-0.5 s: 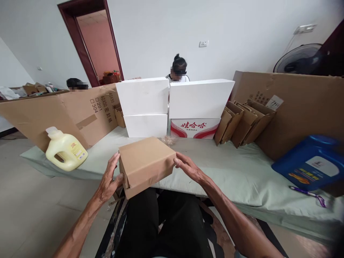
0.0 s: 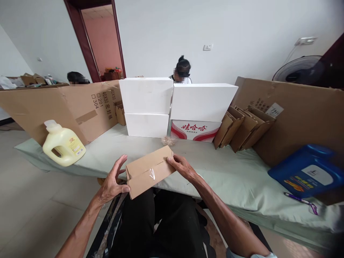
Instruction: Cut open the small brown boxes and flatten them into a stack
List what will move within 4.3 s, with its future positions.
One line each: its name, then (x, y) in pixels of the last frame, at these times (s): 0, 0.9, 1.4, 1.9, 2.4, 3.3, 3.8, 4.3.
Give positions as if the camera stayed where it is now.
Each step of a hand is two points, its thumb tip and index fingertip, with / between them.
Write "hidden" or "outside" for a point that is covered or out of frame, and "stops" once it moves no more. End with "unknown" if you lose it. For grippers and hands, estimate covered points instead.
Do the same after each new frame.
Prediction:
white utility knife: hidden (188, 168) (185, 158) (169, 174) (168, 173) (175, 167) (189, 169) (196, 172)
left hand: (128, 184)/(124, 156) (131, 187)/(125, 168) (131, 189)/(128, 175) (130, 194)/(129, 179) (131, 194)/(129, 179) (129, 192)/(128, 179) (125, 191)/(128, 171) (124, 184)/(126, 157)
right hand: (166, 156)/(172, 164) (191, 171)/(194, 171) (189, 162)/(188, 166) (173, 175)/(174, 178) (173, 174)/(175, 179) (181, 165)/(186, 170) (192, 169)/(192, 172) (153, 175)/(151, 158)

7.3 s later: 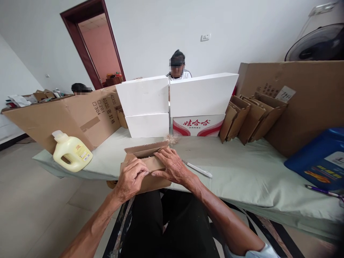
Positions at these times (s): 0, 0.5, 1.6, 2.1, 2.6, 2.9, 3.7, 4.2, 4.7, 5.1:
small brown cardboard box: (147, 170) (146, 171) (142, 181) (142, 180) (143, 181) (142, 180) (142, 182) (149, 180) stops
strip of clear tape: (146, 173) (128, 159) (139, 164) (142, 167) (141, 162) (138, 156) (135, 158) (148, 150) (153, 146) (155, 146)
left hand: (146, 168)/(147, 175) (128, 158)/(127, 159) (143, 171)/(139, 165) (144, 166)/(142, 173) (144, 163)/(140, 167) (142, 156)/(137, 161) (138, 153)/(138, 156) (149, 147)/(147, 144) (155, 147)/(153, 140) (157, 148)/(155, 144)
right hand: (149, 177)/(152, 156) (150, 173)/(151, 158) (154, 165)/(153, 167) (154, 166)/(153, 169) (153, 165)/(153, 167) (154, 165)/(153, 170) (152, 159)/(151, 159) (152, 152)/(150, 153) (153, 151)/(152, 145) (154, 148)/(155, 145)

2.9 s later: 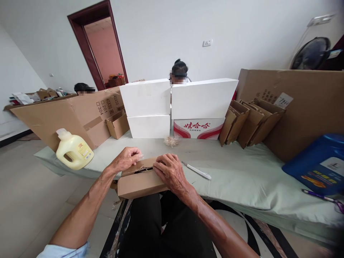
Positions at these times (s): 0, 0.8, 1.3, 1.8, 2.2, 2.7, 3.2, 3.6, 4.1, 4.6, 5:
strip of clear tape: (140, 156) (138, 157) (150, 150) (155, 146) (157, 146) (158, 146) (159, 147) (160, 148) (162, 149) (160, 153) (158, 149)
left hand: (143, 156)/(139, 160) (140, 153)/(140, 156) (151, 147)/(149, 144) (157, 147)/(155, 141) (158, 148)/(157, 145) (164, 152)/(161, 139) (160, 146)/(162, 139) (160, 146)/(164, 147) (161, 148)/(163, 153) (161, 152)/(161, 152) (160, 148)/(156, 155)
right hand: (155, 165)/(154, 169) (154, 159)/(153, 159) (154, 152)/(151, 153) (155, 151)/(154, 145) (156, 148)/(157, 146) (161, 145)/(158, 149) (163, 143)/(158, 145) (161, 145)/(158, 148) (162, 147)/(162, 152) (160, 151)/(164, 157) (154, 153)/(155, 151)

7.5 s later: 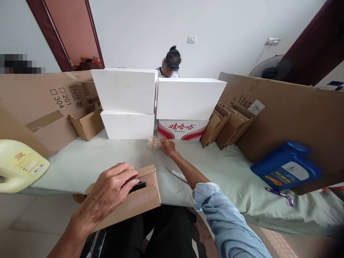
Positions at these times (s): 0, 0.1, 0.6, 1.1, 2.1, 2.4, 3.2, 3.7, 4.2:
small brown cardboard box: (129, 197) (128, 199) (120, 205) (116, 209) (123, 210) (124, 210) (121, 209) stops
left hand: (136, 176)/(140, 178) (136, 174)/(140, 177) (132, 166)/(142, 169) (100, 185)/(114, 175) (110, 214)/(116, 204) (120, 202)/(123, 214) (145, 211)/(148, 222) (56, 225)/(50, 239) (82, 212)/(116, 203)
right hand: (162, 141)/(160, 143) (163, 139)/(161, 140) (137, 205)/(136, 189) (149, 216)/(150, 230) (145, 202)/(145, 205) (145, 202)/(143, 206) (140, 203)/(148, 208) (142, 203)/(143, 205) (143, 213)/(149, 208)

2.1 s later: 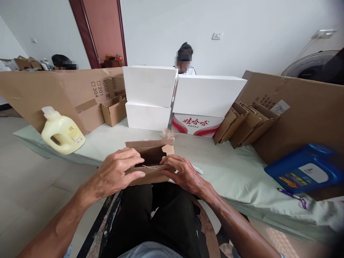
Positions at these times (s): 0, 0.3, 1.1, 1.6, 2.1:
left hand: (140, 165)/(144, 162) (146, 161)/(148, 169) (166, 163)/(167, 171) (101, 173)/(96, 182) (118, 166)/(140, 166)
right hand: (162, 168)/(162, 169) (163, 168)/(161, 170) (159, 167)/(164, 172) (160, 168)/(161, 170) (160, 175)/(164, 174)

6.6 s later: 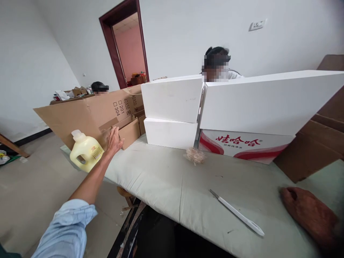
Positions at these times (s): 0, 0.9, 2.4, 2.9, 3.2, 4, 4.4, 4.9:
small brown cardboard box: (127, 134) (149, 175) (162, 188) (167, 209) (173, 213) (172, 221) (169, 221) (172, 227)
left hand: (123, 139)/(119, 128) (124, 181)/(125, 183) (146, 203)/(146, 180) (145, 183)/(147, 183) (147, 187)/(150, 182) (151, 226)/(154, 194) (150, 231)/(154, 200) (145, 240)/(154, 211)
right hand: (281, 190)/(279, 191) (264, 186)/(262, 188) (188, 204)/(184, 192) (207, 214)/(197, 191) (202, 208)/(203, 180) (186, 219)/(185, 191) (181, 208)/(176, 194) (174, 192)/(180, 202)

